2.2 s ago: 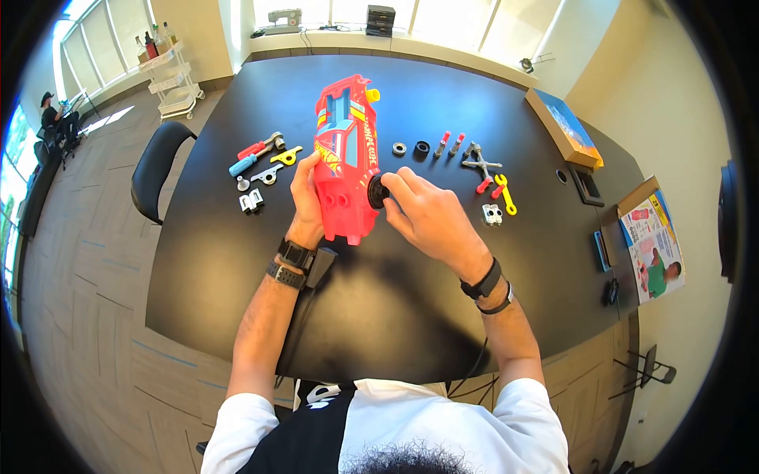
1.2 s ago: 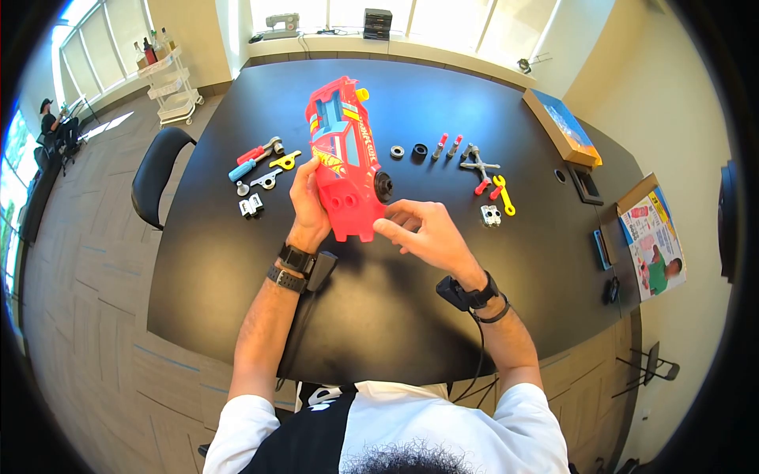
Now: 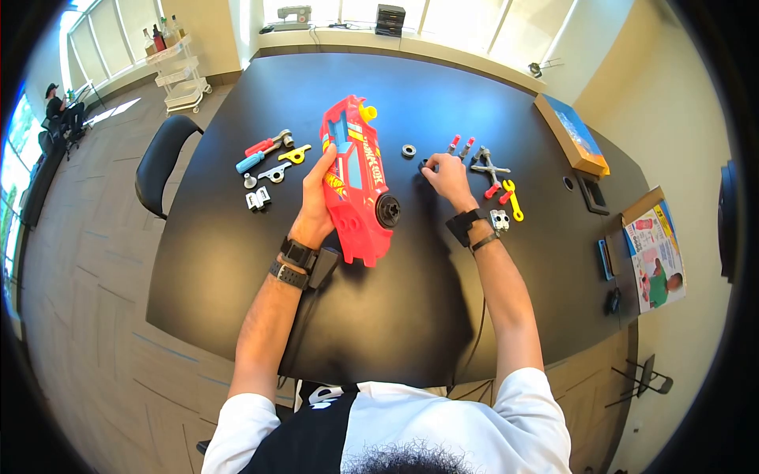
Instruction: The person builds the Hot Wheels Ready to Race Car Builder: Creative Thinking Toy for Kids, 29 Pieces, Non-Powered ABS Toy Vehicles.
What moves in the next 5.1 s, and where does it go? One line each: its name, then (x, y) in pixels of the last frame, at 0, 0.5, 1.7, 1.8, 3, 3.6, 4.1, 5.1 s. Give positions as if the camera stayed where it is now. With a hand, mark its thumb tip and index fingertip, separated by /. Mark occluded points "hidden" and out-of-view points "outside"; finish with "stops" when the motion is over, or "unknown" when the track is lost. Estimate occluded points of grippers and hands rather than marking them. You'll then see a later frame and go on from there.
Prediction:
small black wheel: (426, 166) (396, 122) (380, 118) (380, 118) (383, 118) (384, 120) (387, 120) (378, 117)
gray hubcap ring: (408, 150) hidden (410, 110) (405, 111) (387, 118) (388, 119) (391, 118) (380, 117)
left hand: (329, 142)/(360, 143) (345, 147)/(375, 152) (334, 144)/(368, 146) unknown
right hand: (427, 167)/(430, 162) (392, 130)/(396, 111) (412, 118)/(409, 89) (407, 121)/(402, 91) (389, 126)/(383, 99) (388, 126)/(384, 102) (387, 122)/(394, 112) (451, 159)/(448, 159)

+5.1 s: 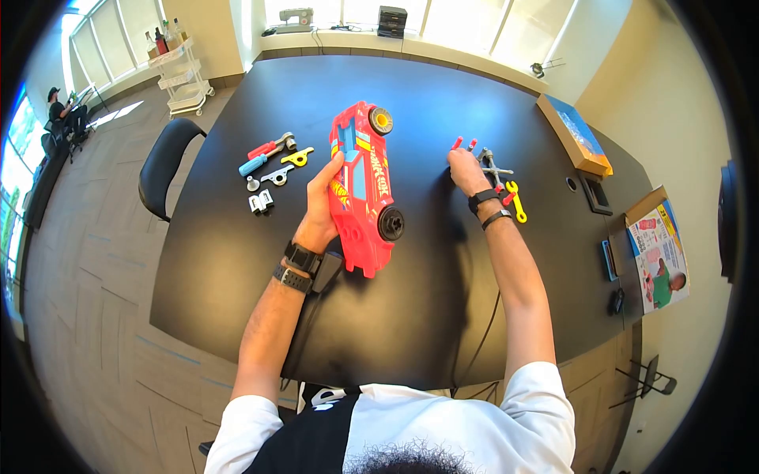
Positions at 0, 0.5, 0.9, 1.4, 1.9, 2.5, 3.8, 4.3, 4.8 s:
red toy car: (362, 188) (366, 190) (366, 192) (367, 191) (367, 193) (370, 194) (373, 183) (378, 181) (375, 178)
small black wheel: (379, 120) (384, 121) (389, 125) (391, 125) (392, 127) (397, 132) (396, 125) hidden hidden
gray hubcap ring: (382, 120) (386, 121) (392, 125) (393, 126) (394, 127) (399, 132) hidden hidden hidden
gray toy bolt: hidden (420, 121) (402, 121) (398, 124) (397, 127) (405, 130) (400, 123) hidden hidden
left hand: (337, 149)/(368, 151) (342, 150)/(373, 152) (346, 151)/(376, 155) (347, 150)/(377, 155) (349, 151)/(379, 155) (354, 154)/(380, 158) (350, 143)/(368, 142) (340, 146)/(397, 152) (336, 143)/(394, 150)
right hand: (454, 161)/(451, 160) (431, 113)/(427, 98) (413, 123)/(411, 105) (426, 114)/(412, 118) (419, 120)/(412, 117) (407, 133)/(411, 124) (402, 234)/(407, 211) (452, 212)/(460, 220) (492, 216)/(503, 209)

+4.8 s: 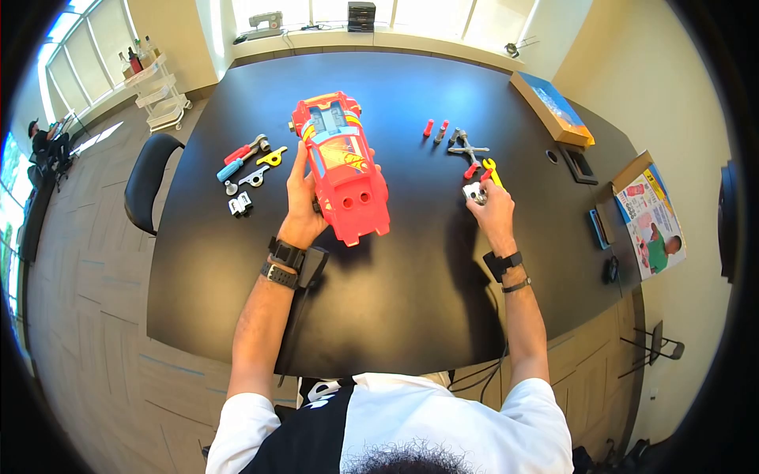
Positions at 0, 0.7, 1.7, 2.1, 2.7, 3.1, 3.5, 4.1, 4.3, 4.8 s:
red toy car: (342, 166) (341, 164) (341, 167) (345, 171) (353, 174) (354, 174) stops
chrome engine piece with two holes: (474, 192) (361, 199) (351, 197) (355, 206) (361, 212) (362, 214) (361, 214) (361, 217) (364, 218) (358, 216)
red toy screw: (471, 171) (471, 171) (424, 179) (391, 186) (359, 219) (358, 218) (363, 223) stops
left hand: (300, 137)/(358, 137) (300, 139)/(356, 137) (300, 136)/(342, 135) (316, 140)/(350, 144) (324, 143)/(359, 147) (326, 144)/(359, 148) (335, 146)/(361, 148) (338, 147)/(357, 144) stops
right hand: (469, 194)/(480, 186) (353, 210)/(375, 185) (456, 165)/(454, 163) (397, 190)/(391, 173) (363, 228)/(365, 207) (360, 219)/(371, 202) (357, 225)/(373, 212) (363, 218)/(378, 205) (368, 223)/(381, 213) (359, 223)/(375, 216)

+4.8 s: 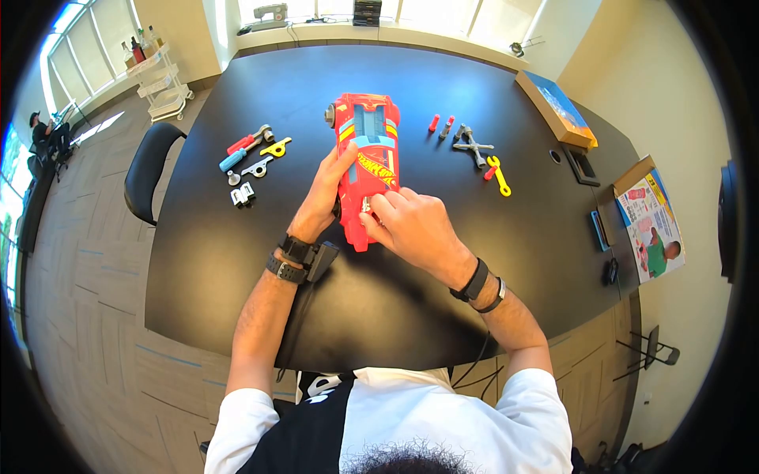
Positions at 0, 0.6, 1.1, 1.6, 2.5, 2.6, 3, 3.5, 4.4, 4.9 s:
red toy car: (368, 167) (368, 169) (356, 160) (354, 160) (356, 160) (356, 159) (355, 159) (358, 159) (357, 155) (369, 142)
chrome engine piece with two holes: (366, 209) (376, 208) (363, 196) (363, 195) (365, 197) (364, 198) (363, 197) (364, 199) (372, 187) (408, 165)
red toy screw: (371, 215) (369, 215) (356, 202) (355, 201) (358, 204) (358, 204) (357, 205) (359, 206) (366, 190) hidden
red toy screw: (490, 173) (490, 173) (459, 178) (412, 186) (376, 202) (375, 203) (375, 202) (376, 204) (384, 187) hidden
left hand: (351, 140)/(368, 136) (348, 138)/(370, 138) (326, 129)/(356, 132) (324, 128)/(359, 130) (327, 127)/(357, 133) (326, 127)/(356, 134) (325, 128)/(355, 133) (329, 129)/(359, 135) (316, 126)/(355, 126) (348, 134)/(353, 121)
right hand: (367, 216)/(382, 209) (409, 176)/(427, 185) (488, 182)/(489, 178) (412, 193)/(412, 174) (383, 217)/(396, 191) (368, 221)/(388, 199) (371, 218)/(396, 194) (377, 213)/(388, 197) (408, 169)/(388, 172) (421, 147)/(387, 156)

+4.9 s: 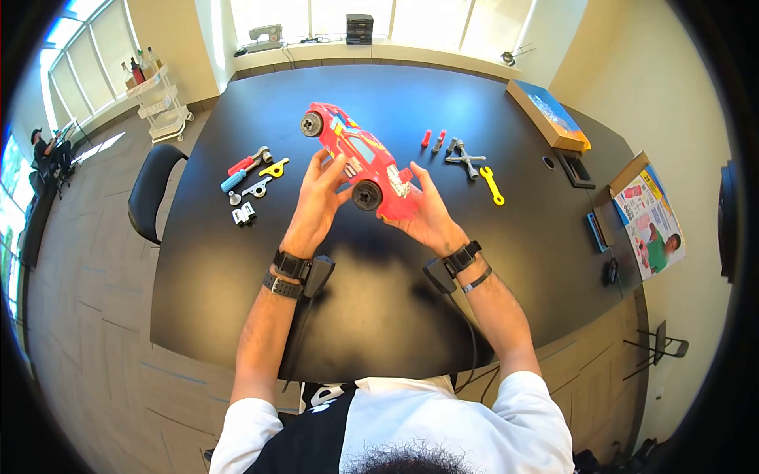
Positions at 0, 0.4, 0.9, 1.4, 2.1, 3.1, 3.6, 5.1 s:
red toy car: (361, 160) (383, 174) (384, 183) (387, 169) (390, 174) (374, 194) (367, 189) (400, 176)
chrome engine piece with two holes: (398, 180) (428, 198) (425, 216) (386, 209) (387, 211) (378, 236) (384, 225) hidden
red toy screw: hidden hidden hidden (378, 215) (380, 215) (371, 244) (380, 235) hidden
red toy screw: hidden hidden hidden (395, 215) (395, 217) (386, 242) (396, 228) hidden
chrome engine block: (243, 214) (243, 214) (243, 214) (243, 214) (259, 204) (379, 155) (365, 147) hidden
left hand: (340, 153)/(345, 141) (337, 161)/(363, 147) (300, 143)/(358, 140) (273, 167)/(263, 165) (263, 213)/(253, 197) (370, 142)/(326, 105) (361, 136)/(343, 127) (274, 177)/(267, 174)
right hand: (410, 162)/(379, 172) (421, 165)/(393, 174) (425, 189)/(395, 183) (401, 196)/(394, 173) (402, 197)/(398, 182) (390, 222)/(386, 204) (392, 211)/(385, 189) (406, 206)/(396, 193)

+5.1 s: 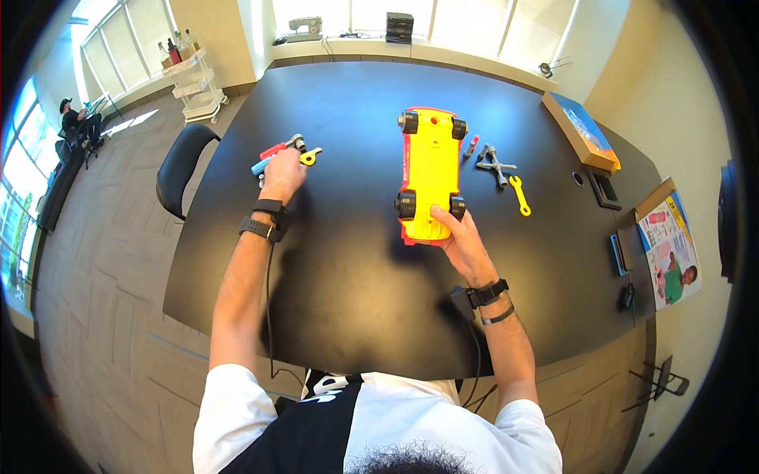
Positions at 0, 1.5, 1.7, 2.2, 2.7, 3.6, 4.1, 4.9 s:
silver bumper piece with ring: hidden (407, 120) (415, 120) (425, 121) stops
gray round-headed screw: hidden (266, 183) (266, 183) (266, 183) (307, 165) (422, 125) stops
left hand: (306, 165)/(298, 161) (409, 126)/(403, 113) (368, 101)/(356, 85) (267, 182)/(259, 165) (286, 168)/(282, 160) (424, 120)/(429, 103) (425, 135)/(429, 113) (428, 135)/(409, 75)
right hand: (433, 205)/(425, 191) (421, 218)/(421, 194) (424, 215)/(423, 192) (429, 214)/(424, 197) (432, 212)/(426, 196) (429, 218)/(425, 196) stops

